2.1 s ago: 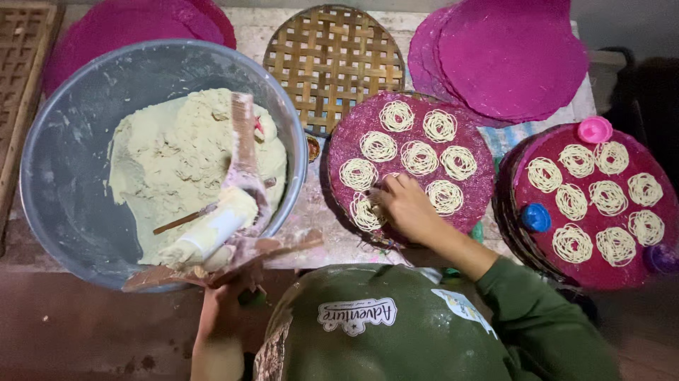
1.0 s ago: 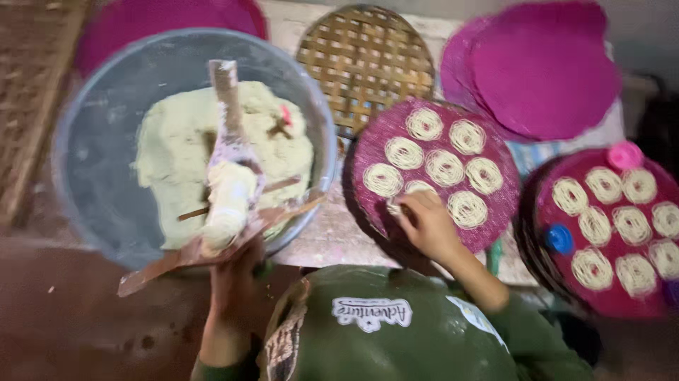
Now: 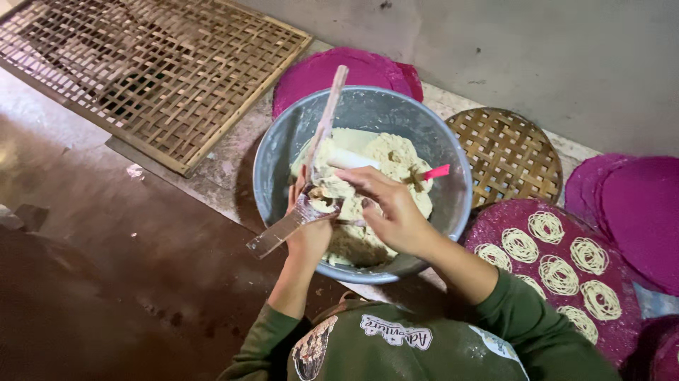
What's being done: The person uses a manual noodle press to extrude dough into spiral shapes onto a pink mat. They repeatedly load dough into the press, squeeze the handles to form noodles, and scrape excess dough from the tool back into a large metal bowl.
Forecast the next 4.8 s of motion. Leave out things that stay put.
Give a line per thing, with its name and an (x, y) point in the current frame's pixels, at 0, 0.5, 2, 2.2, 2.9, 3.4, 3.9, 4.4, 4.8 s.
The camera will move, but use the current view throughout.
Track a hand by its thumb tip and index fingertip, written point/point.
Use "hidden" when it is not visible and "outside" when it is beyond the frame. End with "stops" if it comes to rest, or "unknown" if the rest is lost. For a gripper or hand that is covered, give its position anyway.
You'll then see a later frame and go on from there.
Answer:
wooden noodle press: (313, 185) (302, 173) (339, 197) (312, 175) (304, 154) (332, 182) (330, 181) (293, 153) (290, 142)
flat wooden scraper stick: (351, 218) (357, 228) (394, 211) (387, 186) (355, 195) (390, 189) (386, 190) (342, 202) (351, 201)
left hand: (333, 204)/(315, 171) (319, 197)/(307, 174) (354, 211)/(357, 182) (325, 195)/(317, 169) (317, 172)/(306, 144) (350, 198)/(339, 161) (340, 199)/(337, 160) (307, 176)/(281, 141) (296, 165)/(268, 138)
right hand: (366, 209)/(338, 184) (379, 229)/(379, 220) (376, 225)/(374, 213) (405, 200)/(399, 190) (363, 206)/(351, 185) (366, 211)/(362, 198) (362, 206)/(361, 196) (355, 212)/(339, 191) (363, 216)/(348, 194)

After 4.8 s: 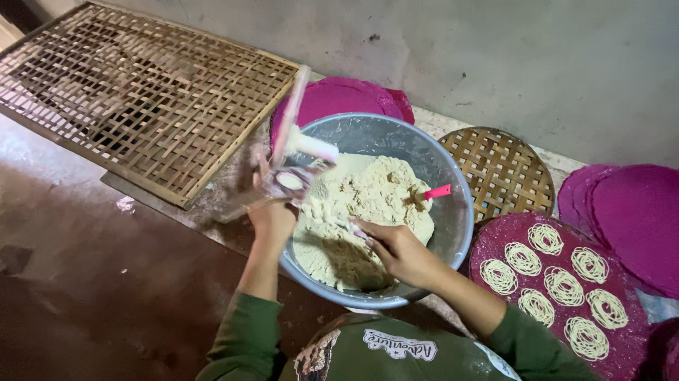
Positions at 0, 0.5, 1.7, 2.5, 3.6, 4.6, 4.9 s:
wooden noodle press: (286, 164) (429, 247) (524, 321) (499, 309) (539, 302) outside outside
flat wooden scraper stick: (355, 230) (327, 241) stops
round pink mesh mat: (640, 228) (640, 228) (640, 228) (640, 228) (640, 228) outside outside
left hand: (293, 190)/(261, 160) (402, 288)/(416, 267) (458, 246)/(473, 245) (437, 238)/(449, 243) (430, 309)/(439, 286) (601, 278)/(597, 278) (600, 261)/(592, 262)
right hand: (372, 246)/(354, 222) (499, 214)/(478, 168) (569, 350)/(546, 379) (535, 339)/(532, 371) (589, 358)/(536, 350) outside outside

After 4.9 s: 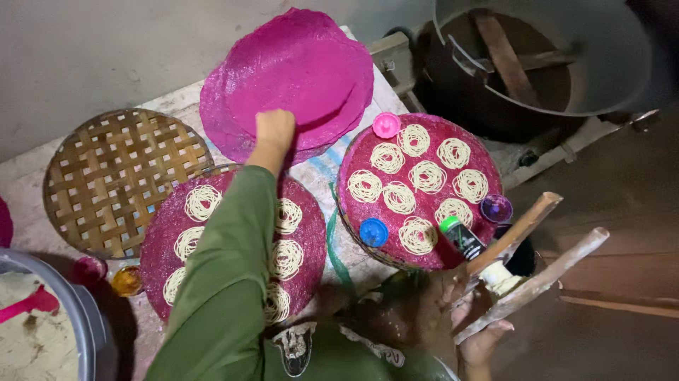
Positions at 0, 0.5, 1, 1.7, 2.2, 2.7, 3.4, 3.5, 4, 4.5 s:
wooden noodle press: (507, 275) (469, 232) (388, 213) (267, 264) (242, 256) (235, 249) (237, 221) (241, 213) (180, 237) (164, 234)
round pink mesh mat: (292, 76) (219, 148) (229, 220) stops
left hand: (287, 118)/(287, 122) (186, 197)/(182, 192) (255, 287)/(259, 283) (119, 262)/(165, 223) (125, 260)/(155, 258) (119, 253)/(149, 253) (207, 267)/(215, 251) (217, 288)/(199, 263) (46, 259)/(85, 255) (42, 257)/(81, 255)
right hand: (513, 331)/(480, 275) (483, 283)/(432, 238) (409, 260)/(362, 232) (309, 241)/(326, 278) (276, 247)/(300, 250) (271, 240)/(297, 246) (277, 225)/(285, 228) (281, 219)/(296, 227) (227, 222)/(244, 220) (198, 225)/(215, 216)

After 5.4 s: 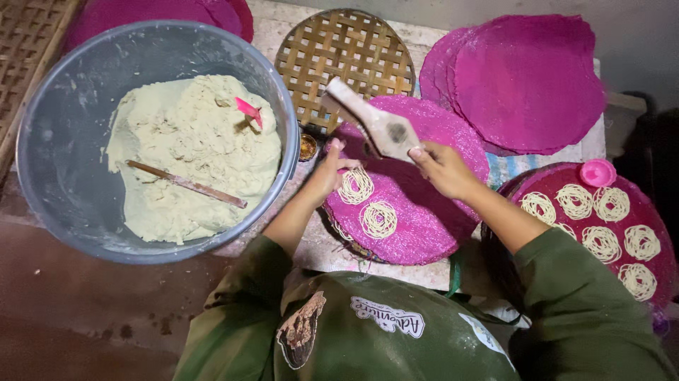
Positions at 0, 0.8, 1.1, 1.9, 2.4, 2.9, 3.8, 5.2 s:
wooden noodle press: (382, 129) (231, 292) (162, 240) (61, 141) (52, 142) (107, 153) (62, 120) (108, 150)
flat wooden scraper stick: (186, 184) (186, 184) (189, 176) (197, 156) (201, 181) (184, 140) (173, 152) (68, 79)
left hand: (333, 141)/(344, 141) (266, 297)/(264, 297) (106, 217)/(124, 213) (93, 152)/(81, 144) (83, 152)/(52, 132) (141, 168)/(95, 122) (107, 142)/(11, 102) (121, 184)/(123, 164)
right hand: (416, 152)/(416, 163) (313, 302)/(318, 244) (290, 263)/(305, 231) (226, 167)/(230, 161) (221, 197)/(208, 184) (207, 138)/(209, 138) (201, 165)/(174, 145) (178, 90)/(106, 57)

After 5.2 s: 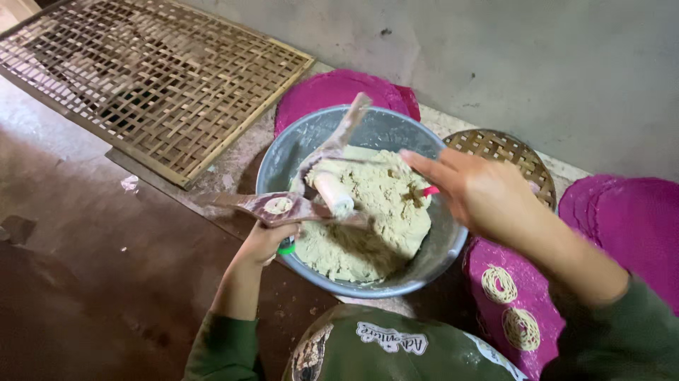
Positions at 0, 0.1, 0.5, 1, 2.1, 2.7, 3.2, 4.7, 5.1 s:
wooden noodle press: (302, 196) (315, 201) (317, 176) (318, 184) (341, 191) (381, 232) (376, 284) outside outside
flat wooden scraper stick: (377, 162) (374, 164) (384, 180) (406, 189) (428, 198) (401, 226) (380, 247) stops
round pink mesh mat: (525, 302) (525, 302) (525, 302) (525, 302) (525, 302) (525, 302) (525, 302) (567, 327) (556, 312)
left hand: (300, 225)/(304, 209) (300, 242)/(306, 223) (325, 211)/(329, 197) (322, 224)/(323, 211) (353, 221)/(310, 162) (365, 275)/(372, 240) (372, 303)/(389, 252) (448, 326)/(442, 312) (454, 338)/(438, 313)
right hand: (445, 190)/(412, 157) (435, 182)/(396, 156) (394, 197)/(386, 171) (418, 198)/(399, 194) (408, 199)/(409, 191) (429, 194)/(429, 133) (410, 310)/(411, 274) outside outside

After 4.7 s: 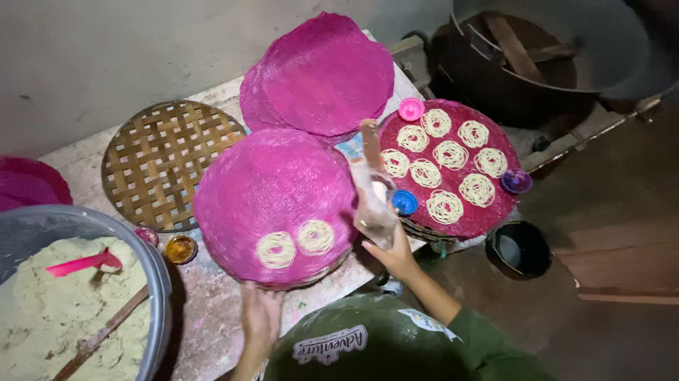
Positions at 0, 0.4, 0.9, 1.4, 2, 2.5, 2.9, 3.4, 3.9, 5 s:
wooden noodle press: (373, 196) (404, 201) (315, 217) (323, 192) (325, 185) (258, 238) (276, 208) (259, 211) (259, 205) (247, 212)
round pink mesh mat: (276, 206) (275, 200) (253, 199) stops
large grey basin of dough: (69, 302) (69, 302) (69, 302) (2, 336) outside (4, 362) stops
round tray with pink mat and noodle spirals: (292, 282) (289, 270) (204, 282) stops
left hand: (251, 279)/(250, 269) (268, 278)/(253, 270) (218, 248)/(208, 233) (202, 268)/(179, 234) outside/(151, 346) (136, 238)/(169, 181) (177, 211)/(174, 183) (171, 204)/(178, 198) (167, 196)/(175, 186) (112, 219)/(155, 170)
right hand: (367, 246)/(386, 208) (382, 257)/(388, 237) (356, 253)/(337, 253) (350, 226)/(327, 229) (357, 222)/(330, 210) (314, 229)/(302, 265) (338, 194)/(358, 221) (298, 205)/(326, 232) (304, 198)/(332, 223) (294, 190)/(299, 216)

